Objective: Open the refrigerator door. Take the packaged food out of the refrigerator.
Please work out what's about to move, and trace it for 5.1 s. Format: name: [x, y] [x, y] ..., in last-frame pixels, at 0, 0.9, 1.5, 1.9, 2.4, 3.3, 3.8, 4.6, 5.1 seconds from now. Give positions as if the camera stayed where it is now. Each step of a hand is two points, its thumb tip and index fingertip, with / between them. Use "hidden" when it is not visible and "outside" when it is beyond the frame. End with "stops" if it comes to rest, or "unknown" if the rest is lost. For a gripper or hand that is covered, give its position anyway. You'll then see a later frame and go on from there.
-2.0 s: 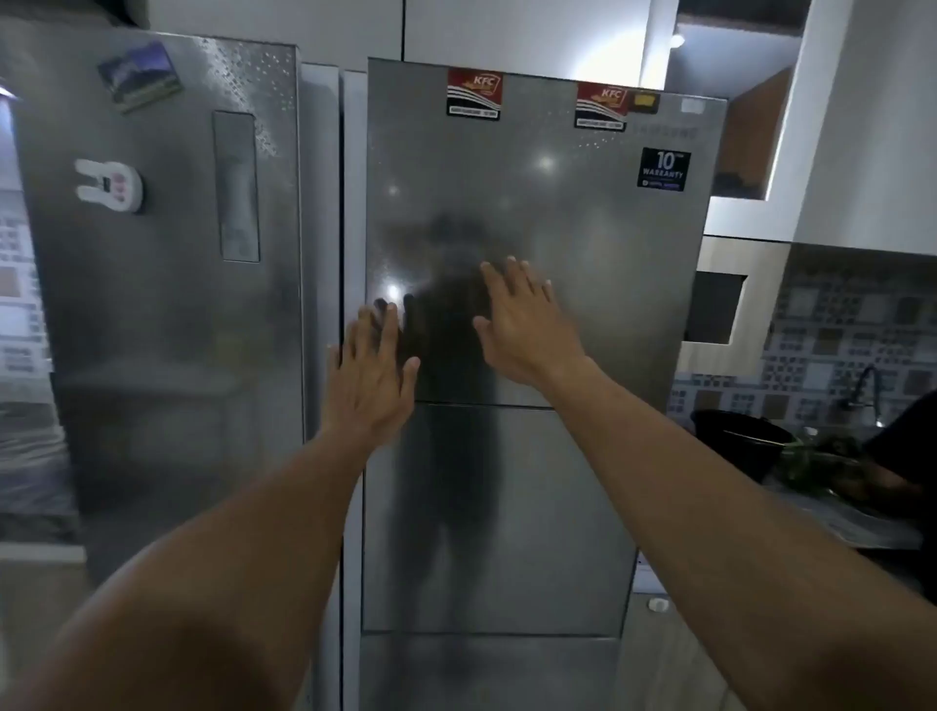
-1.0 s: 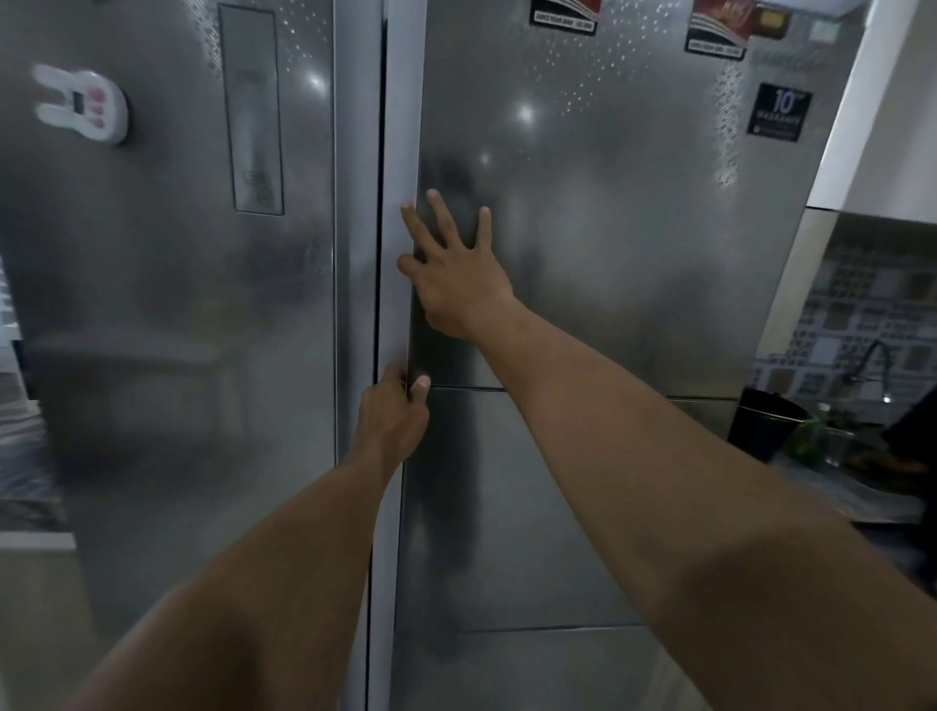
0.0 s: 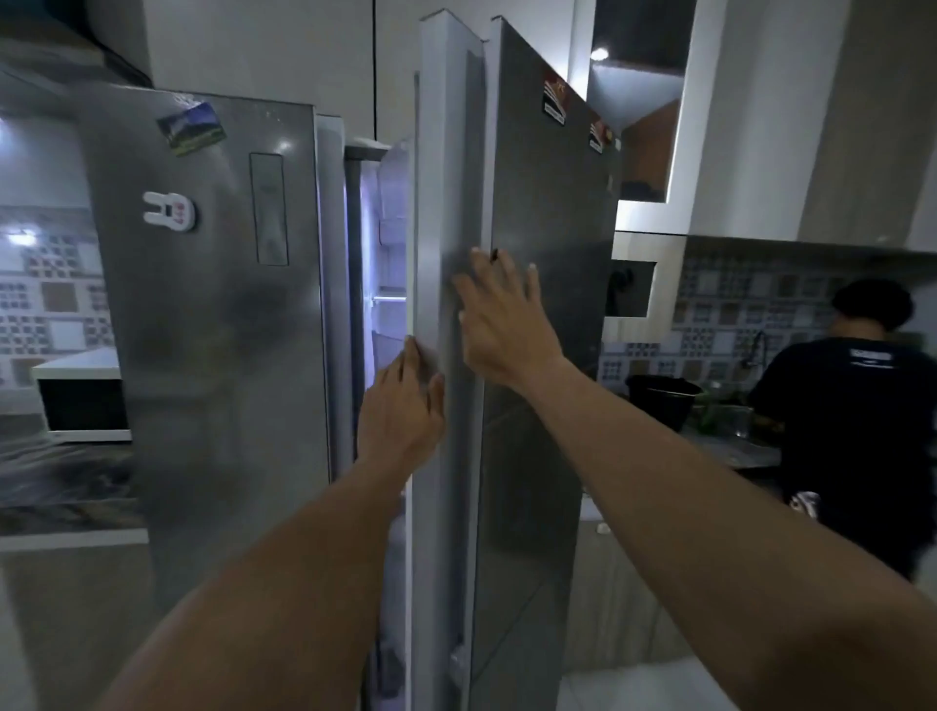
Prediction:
steel refrigerator door with stickers: [512, 432] [589, 484] [651, 456] [676, 450] [684, 445] [704, 435] stops
left hand: [439, 370]/[408, 339] [533, 387]/[535, 380] [634, 398]/[626, 369] [633, 390]/[617, 343] [665, 398]/[655, 351] [725, 398]/[710, 348] [734, 392]/[721, 347] [729, 371]/[709, 334] [553, 358]/[541, 323]
right hand: [469, 314]/[459, 274] [688, 347]/[729, 235] [725, 362]/[749, 330] [735, 386]/[763, 346] [767, 419]/[806, 350] [815, 418]/[849, 356] [825, 410]/[848, 354] [791, 386]/[815, 327] [614, 345]/[627, 307]

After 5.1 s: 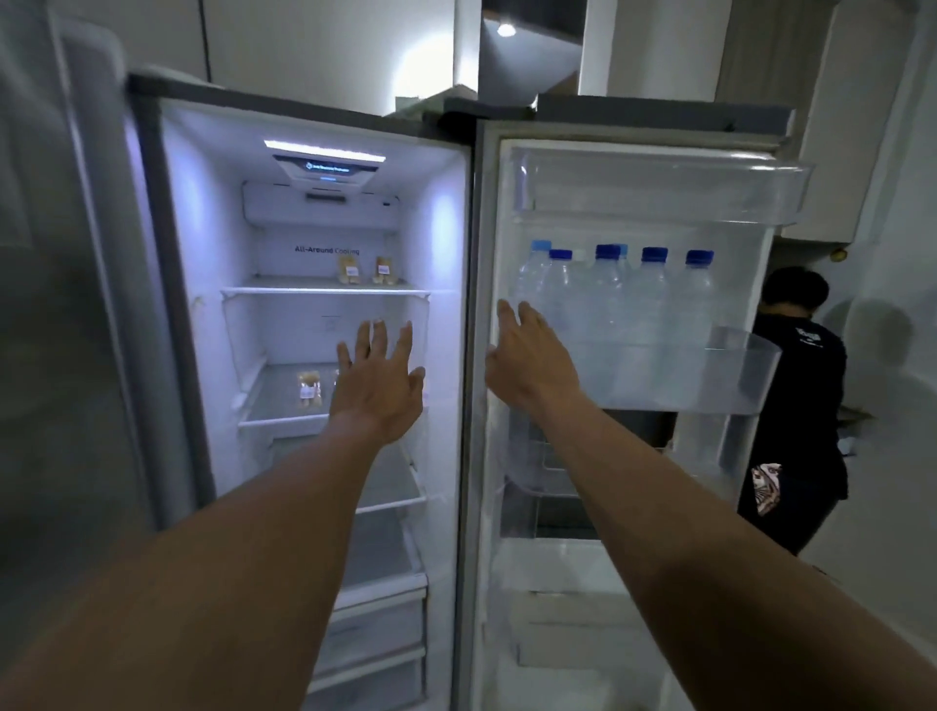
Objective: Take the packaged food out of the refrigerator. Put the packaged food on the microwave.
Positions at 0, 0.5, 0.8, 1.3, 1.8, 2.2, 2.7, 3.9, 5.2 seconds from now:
packaged sandwich: [309, 388] [309, 388] [309, 388] [309, 388] [306, 382] [302, 382] [300, 378] [225, 371] outside
packaged sandwich: [342, 386] [342, 386] [342, 386] [342, 386] [341, 379] [343, 380] [344, 372] [331, 368] outside
left hand: [419, 363]/[404, 318] [299, 368]/[283, 333] [301, 373]/[283, 344] [308, 374]/[290, 355] [320, 385]/[290, 366] [323, 393]/[284, 366] [319, 392]/[280, 364] [257, 404]/[191, 347] outside
right hand: [492, 345]/[507, 296] [361, 358]/[379, 321] [346, 367]/[365, 337] [342, 375]/[359, 358] [329, 384]/[358, 365] [326, 391]/[361, 370] [326, 387]/[359, 368] [305, 398]/[363, 360] outside

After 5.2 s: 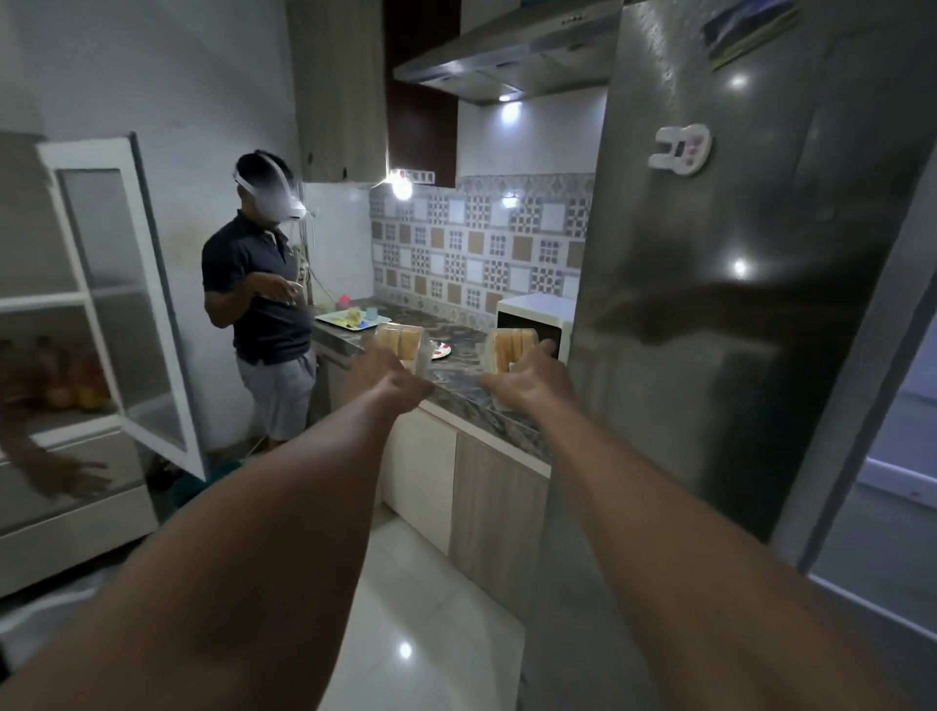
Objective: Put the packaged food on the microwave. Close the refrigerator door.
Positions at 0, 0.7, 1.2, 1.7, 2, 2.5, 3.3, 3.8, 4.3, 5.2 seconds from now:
packaged sandwich: [401, 349] [426, 305] [442, 298] [477, 288] [503, 286] [531, 287] [546, 290] [536, 291] [536, 291] hidden
packaged sandwich: [509, 352] [486, 315] [491, 312] [519, 302] [542, 297] [564, 296] [570, 294] [557, 292] [557, 292] hidden
left hand: [431, 387]/[377, 351] [444, 323]/[408, 308] [455, 314]/[429, 303] [483, 303]/[469, 291] [509, 301]/[495, 286] [537, 298]/[525, 286] [555, 300]/[540, 289] [550, 272]/[547, 263] [548, 276]/[558, 267] [512, 286]/[536, 271]
right hand: [473, 377]/[535, 356] [468, 330]/[504, 314] [472, 318]/[510, 309] [503, 310]/[531, 306] [528, 307]/[556, 303] [550, 302]/[573, 301] [557, 298]/[587, 292] [565, 283]/[587, 278] [558, 286]/[581, 276] [505, 314]/[531, 294]

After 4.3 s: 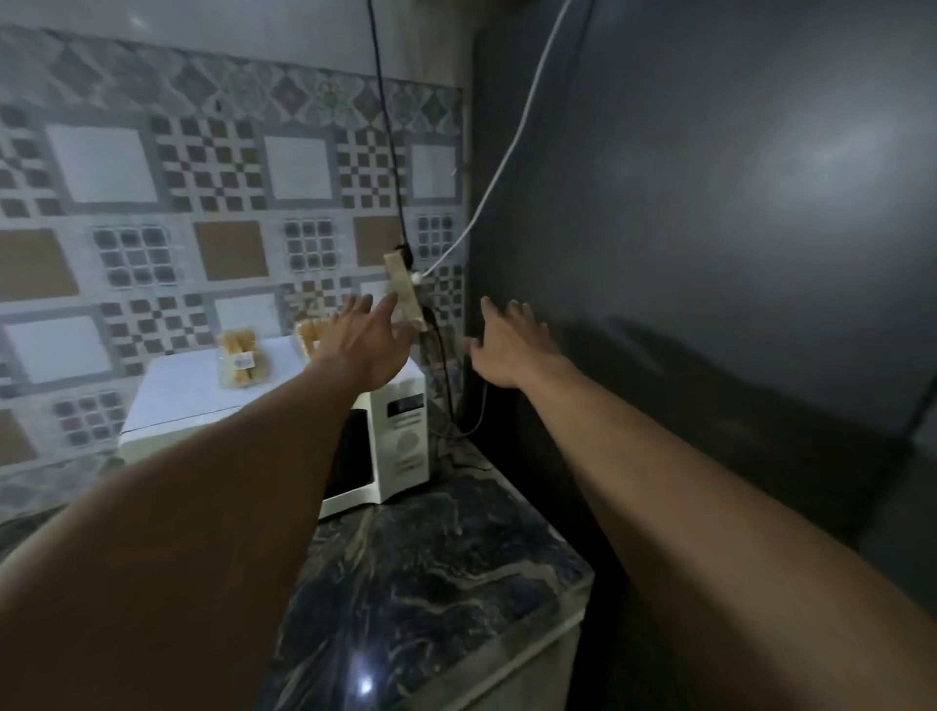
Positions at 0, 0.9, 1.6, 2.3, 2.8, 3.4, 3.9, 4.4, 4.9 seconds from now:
left hand: [414, 318]/[390, 287] outside outside outside outside outside outside outside outside
right hand: [466, 333]/[489, 293] outside outside outside outside outside outside outside outside

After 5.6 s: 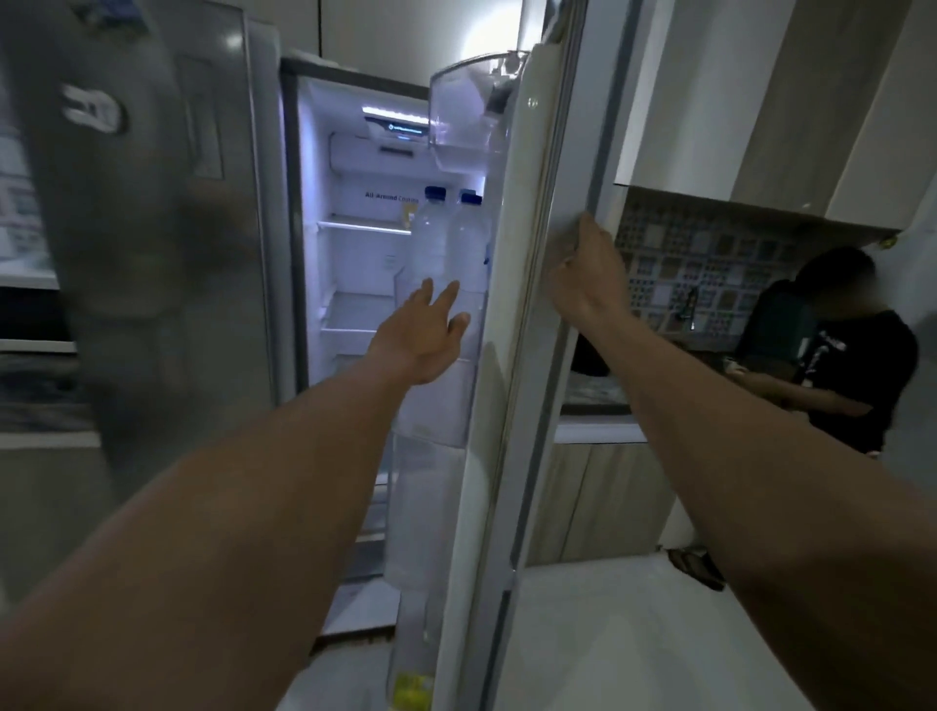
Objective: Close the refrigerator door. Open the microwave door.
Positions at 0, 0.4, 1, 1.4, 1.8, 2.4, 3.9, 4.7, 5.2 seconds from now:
steel refrigerator door with stickers: [483, 403] [450, 376] [429, 350] [421, 329] [417, 320] [419, 320] hidden hidden hidden
left hand: [463, 313]/[450, 279] [434, 264]/[416, 208] [374, 250]/[345, 188] [364, 239]/[350, 191] [374, 242]/[364, 202] [364, 241]/[360, 208] outside outside outside
right hand: [568, 255]/[579, 224] [487, 243]/[500, 183] [407, 250]/[421, 205] [411, 247]/[428, 202] [418, 255]/[428, 208] [407, 252]/[423, 207] outside outside outside

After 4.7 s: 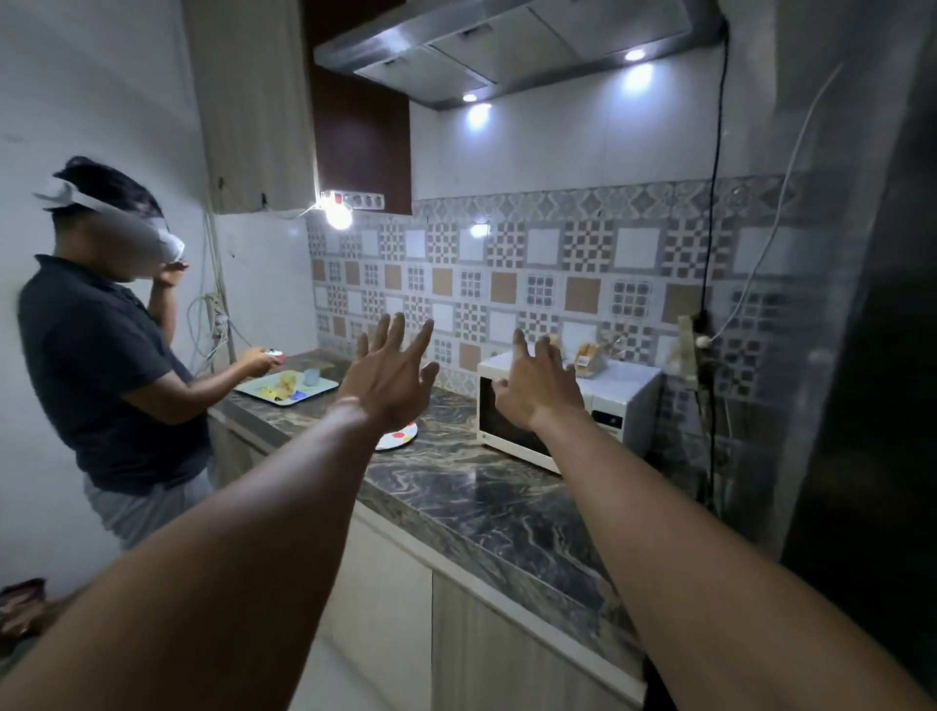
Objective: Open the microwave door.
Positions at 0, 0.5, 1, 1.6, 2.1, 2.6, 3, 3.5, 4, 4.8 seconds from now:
white microwave door with dark window: [524, 418] [524, 418] [524, 418] [524, 418] [524, 418] [524, 418] [524, 418] [508, 418] [494, 432] [440, 421]
left hand: [432, 359]/[428, 313] [476, 343]/[475, 311] [527, 359]/[532, 338] [578, 413]/[571, 419] [578, 424]/[568, 430] [568, 433]/[562, 441] [557, 391]/[555, 392] [552, 388]/[554, 395] [514, 397]/[511, 395] [461, 406]/[448, 381]
right hand: [501, 376]/[522, 326] [529, 364]/[548, 329] [566, 366]/[586, 344] [601, 402]/[611, 387] [603, 400]/[612, 388] [611, 411]/[613, 384] [609, 415]/[611, 386] [596, 407]/[608, 393] [565, 399]/[580, 388] [548, 406]/[564, 377]

